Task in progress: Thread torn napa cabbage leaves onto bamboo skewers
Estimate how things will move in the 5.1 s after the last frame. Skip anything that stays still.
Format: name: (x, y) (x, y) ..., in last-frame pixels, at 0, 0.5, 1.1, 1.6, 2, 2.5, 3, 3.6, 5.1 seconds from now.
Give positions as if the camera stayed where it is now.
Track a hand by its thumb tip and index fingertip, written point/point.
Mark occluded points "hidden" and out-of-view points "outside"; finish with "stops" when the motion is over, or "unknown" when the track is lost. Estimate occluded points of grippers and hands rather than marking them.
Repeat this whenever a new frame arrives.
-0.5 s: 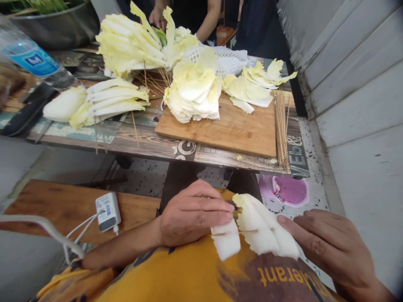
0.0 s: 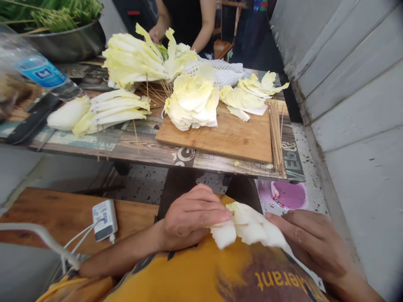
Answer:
bamboo skewer with cabbage leaves: (258, 228) (247, 193) (278, 177) (284, 175) (269, 185) (266, 188) (265, 188) (267, 194) (285, 191)
torn napa cabbage leaf: (223, 232) (225, 187) (260, 159) (270, 157) (251, 169) (246, 174) (244, 175) (244, 184) (261, 184)
torn napa cabbage leaf: (241, 100) (241, 100) (241, 100) (252, 103) (218, 162) (219, 166) (220, 166) (225, 170) (230, 182)
left hand: (225, 231)/(241, 221) (225, 176)/(228, 167) (252, 111)/(257, 107) (265, 109)/(262, 108) (250, 138)/(246, 142) (248, 143)/(244, 147) (248, 149)/(243, 155) (257, 159)/(251, 163) (242, 183)/(259, 172)
right hand: (282, 230)/(264, 217) (275, 191)/(264, 194) (299, 193)/(283, 196) (309, 192)/(294, 188) (304, 191)/(294, 201) (299, 192)/(288, 203) (297, 188)/(284, 196) (297, 190)/(291, 203) (311, 202)/(302, 189)

